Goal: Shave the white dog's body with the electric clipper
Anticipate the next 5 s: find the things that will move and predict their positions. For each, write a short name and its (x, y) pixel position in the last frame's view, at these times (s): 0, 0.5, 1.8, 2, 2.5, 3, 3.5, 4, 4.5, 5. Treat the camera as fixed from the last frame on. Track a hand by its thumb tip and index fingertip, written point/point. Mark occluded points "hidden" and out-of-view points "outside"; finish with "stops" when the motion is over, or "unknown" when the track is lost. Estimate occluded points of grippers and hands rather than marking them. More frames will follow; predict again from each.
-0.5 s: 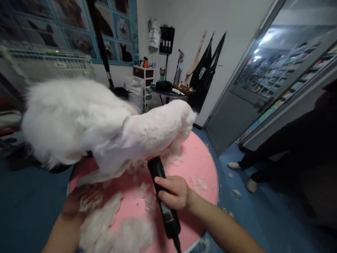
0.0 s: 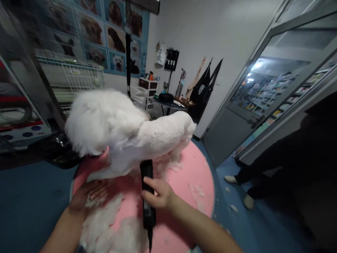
black electric clipper: (148, 194) hidden (144, 197) (142, 187) (135, 192) (121, 212) (137, 187) (146, 178) (162, 170) (166, 167)
white dog: (128, 135) (131, 133) (136, 134) (132, 131) (125, 133) (126, 133) (123, 131) (116, 131) stops
left hand: (100, 182)/(90, 191) (103, 181)/(98, 190) (99, 181)/(91, 194) (97, 182)/(90, 194) (79, 195)/(85, 202) (73, 201)/(81, 207) (72, 198)/(77, 202) (74, 187)/(73, 192) unknown

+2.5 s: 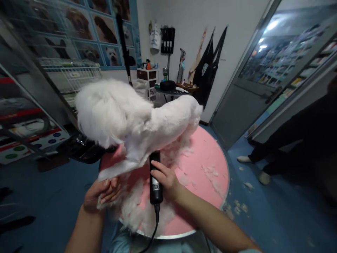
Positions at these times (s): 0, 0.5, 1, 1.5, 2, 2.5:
black electric clipper: (155, 177) (147, 194) (156, 173) (163, 165) (176, 156) (179, 154)
white dog: (137, 125) (138, 125) (134, 124) (127, 125) stops
left hand: (110, 182)/(116, 187) (106, 187)/(114, 191) (105, 185)/(109, 188) (104, 177)/(104, 182) unknown
right hand: (150, 181)/(148, 175) (143, 186)/(140, 183) (153, 173)/(150, 171) (160, 166)/(158, 165) (173, 159)/(171, 158) (177, 156)/(175, 156)

